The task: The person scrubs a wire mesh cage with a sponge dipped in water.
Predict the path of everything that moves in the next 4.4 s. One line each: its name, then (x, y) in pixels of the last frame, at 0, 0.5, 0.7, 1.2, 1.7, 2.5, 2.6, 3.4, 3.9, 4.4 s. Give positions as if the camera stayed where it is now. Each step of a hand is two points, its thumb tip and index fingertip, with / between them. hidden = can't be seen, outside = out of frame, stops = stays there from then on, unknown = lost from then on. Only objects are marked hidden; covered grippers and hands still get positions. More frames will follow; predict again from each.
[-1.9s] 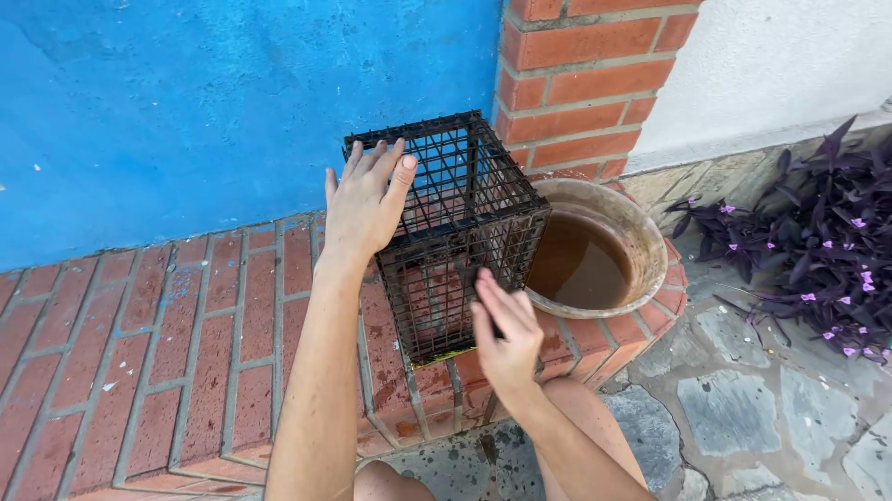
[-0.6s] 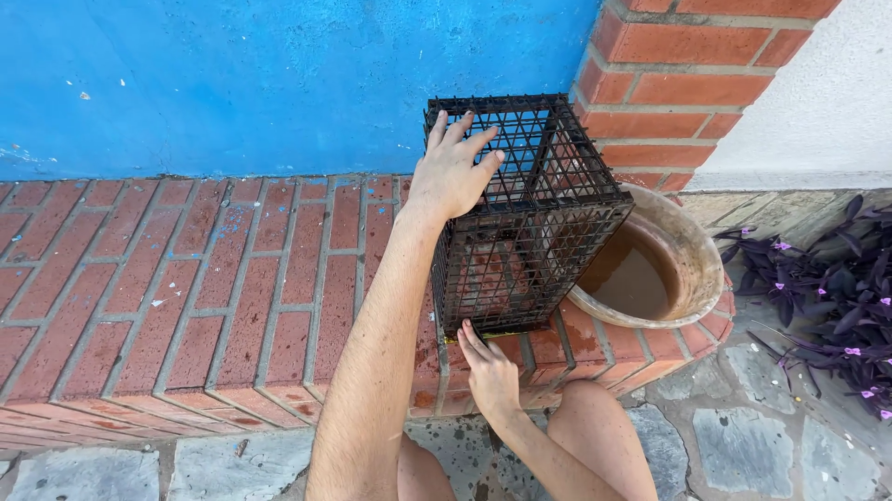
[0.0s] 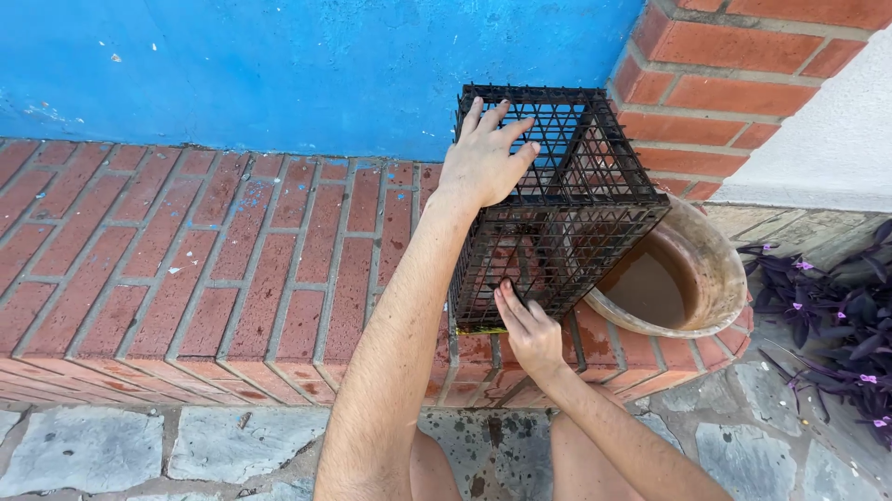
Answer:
black scouring sponge: (507, 289) (515, 256) hidden hidden hidden hidden hidden hidden (546, 273) (581, 261)
right hand: (511, 310)/(494, 292) (524, 281)/(501, 268) (501, 317)/(481, 308) (530, 288)/(504, 281) (526, 324)/(503, 318) (547, 306)/(525, 305) (556, 291)/(533, 291) (539, 353)/(513, 346) (545, 300)/(535, 272) (583, 285)/(577, 248)

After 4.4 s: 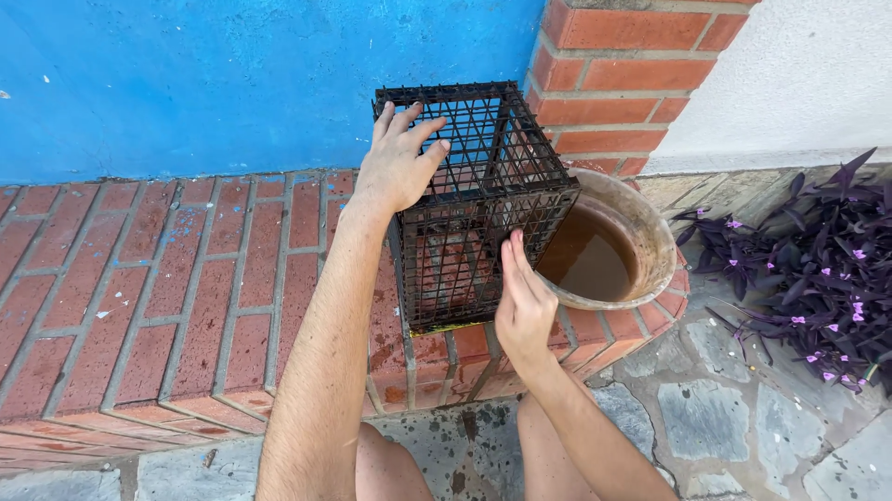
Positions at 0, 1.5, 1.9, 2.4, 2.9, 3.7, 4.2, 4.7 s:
black scouring sponge: (507, 250) (589, 206) (564, 222) hidden hidden hidden hidden hidden
right hand: (513, 274)/(501, 239) (598, 222)/(594, 192) (558, 245)/(571, 211) (497, 346)/(475, 305) (520, 262)/(502, 223) (534, 252)/(520, 212) (528, 336)/(513, 290) (526, 306)/(510, 266)

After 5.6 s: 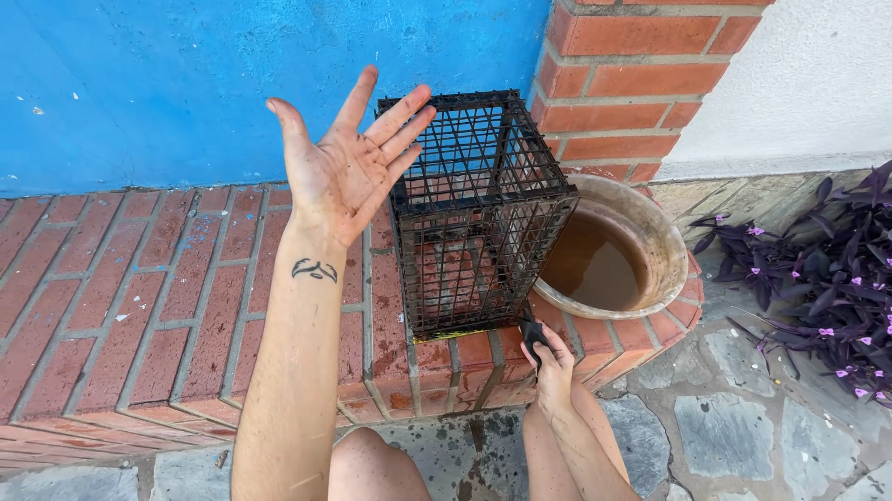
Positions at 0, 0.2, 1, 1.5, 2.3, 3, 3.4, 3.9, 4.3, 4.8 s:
black scouring sponge: (534, 338) (537, 337) (528, 342) (586, 282) (613, 235) hidden hidden hidden hidden hidden
left hand: (264, 106)/(376, 67) (303, 100)/(415, 74) (425, 115)/(473, 115) (492, 155)/(467, 138) (449, 134)/(419, 104) (442, 135)/(416, 109) stops
right hand: (536, 343)/(538, 325) (533, 339)/(541, 320) (520, 347)/(527, 326) (579, 287)/(589, 265) (591, 224)/(600, 209) (447, 342)/(419, 346) (433, 289)/(401, 303) (427, 290)/(407, 294) (458, 345)/(428, 348) (461, 303)/(420, 316)

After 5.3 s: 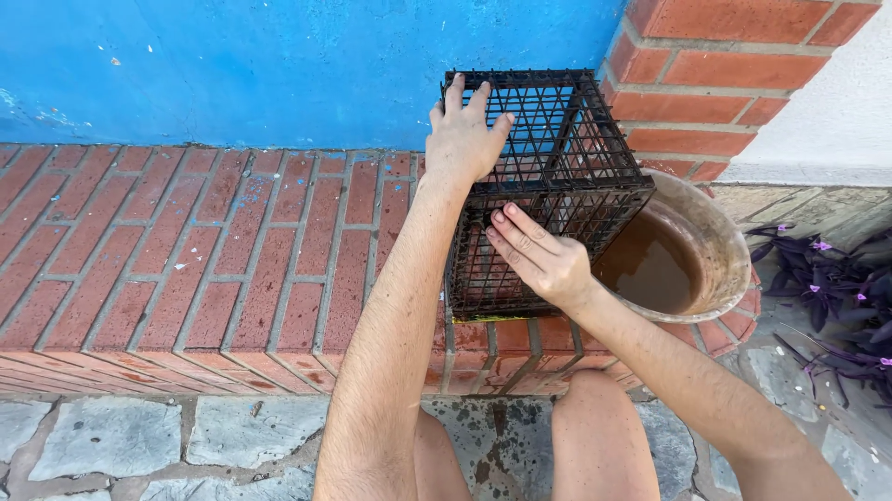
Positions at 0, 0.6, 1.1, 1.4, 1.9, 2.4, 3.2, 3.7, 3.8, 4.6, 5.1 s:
black scouring sponge: (495, 221) (510, 243) hidden hidden hidden (682, 252) (634, 259) (644, 272) (630, 268) (617, 276) (592, 279)
right hand: (501, 239)/(489, 233) (517, 275)/(502, 266) (507, 330)/(485, 329) (523, 268)/(508, 262) (611, 320)/(583, 300) (682, 243)/(680, 230) (646, 260)/(628, 254) (642, 276)/(641, 269) (628, 275)/(629, 268) (614, 293)/(600, 299) (599, 288)/(589, 279)

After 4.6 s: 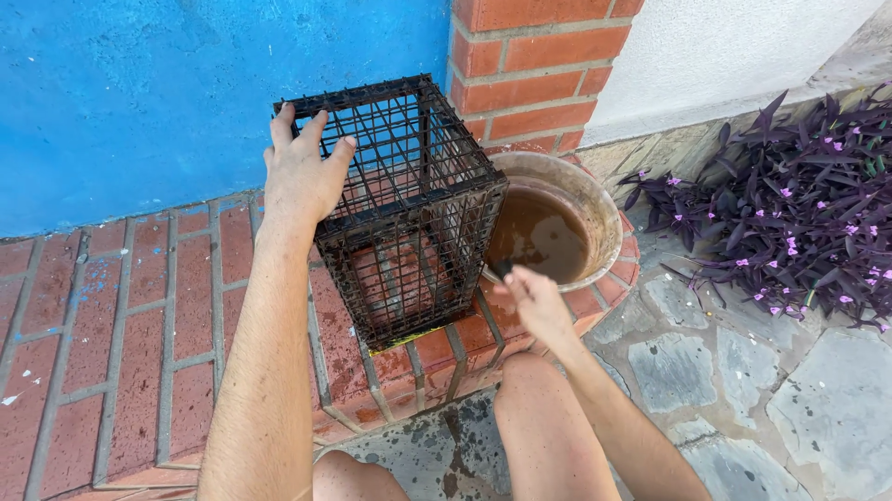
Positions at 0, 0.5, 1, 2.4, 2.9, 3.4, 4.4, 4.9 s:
black wire mesh cage: (396, 213) (395, 213) (394, 213) (401, 226) (383, 237) (383, 237) (383, 237) (393, 222)
black scouring sponge: (503, 270) (486, 276) (548, 213) (487, 137) (414, 128) (347, 120) (309, 236) hidden
left hand: (345, 135)/(322, 118) (347, 137)/(324, 117) (346, 139)/(323, 119) (311, 144)/(309, 122) (371, 262)/(317, 208) (311, 381)/(311, 384) (234, 269)/(229, 228) (352, 129)/(346, 110)
right hand: (505, 287)/(494, 296) (494, 283)/(483, 277) (548, 220)/(545, 211) (496, 140)/(477, 150) (409, 96)/(403, 96) (358, 116)/(338, 122) (373, 240)/(318, 232) (394, 372)/(368, 375)

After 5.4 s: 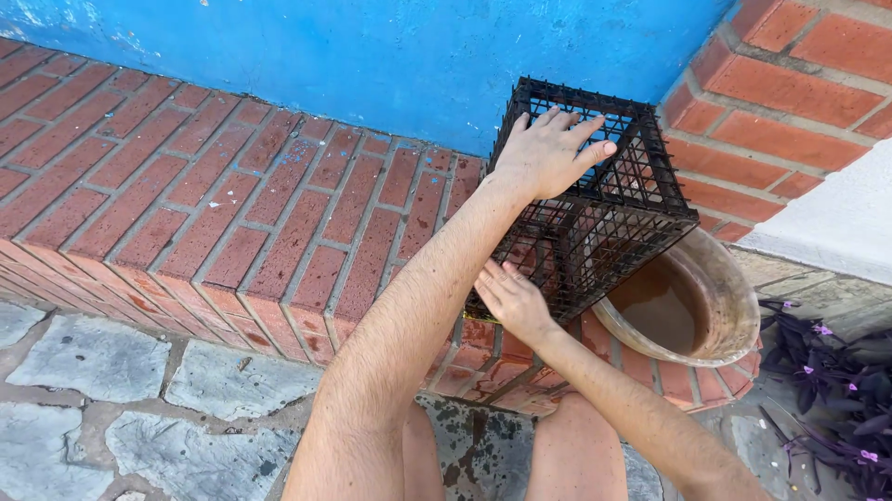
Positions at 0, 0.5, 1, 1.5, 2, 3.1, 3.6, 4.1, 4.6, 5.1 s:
black wire mesh cage: (581, 205) (587, 217) (580, 210) (583, 203) (582, 206) (585, 209) (558, 209) (574, 227) (547, 228) (542, 207)
black scouring sponge: hidden hidden (638, 306) (681, 257) (680, 286) (631, 360) (645, 391) (687, 330) (639, 260) (630, 259)
left hand: (615, 139)/(603, 118) (617, 161)/(616, 133) (606, 159)/(603, 134) (607, 156)/(607, 129) (606, 156)/(606, 132) (668, 235)/(666, 201) (581, 235)/(575, 190) (554, 283)/(536, 219) (577, 308)/(507, 250) (525, 259)/(483, 208)
right hand: (483, 290)/(474, 281) (632, 343)/(583, 326) (647, 320)/(633, 314) (680, 255)/(681, 228) (684, 304)/(681, 267) (634, 369)/(629, 345) (647, 397)/(638, 376) (691, 326)/(688, 308) (644, 253)/(653, 249) (627, 270)/(626, 265)

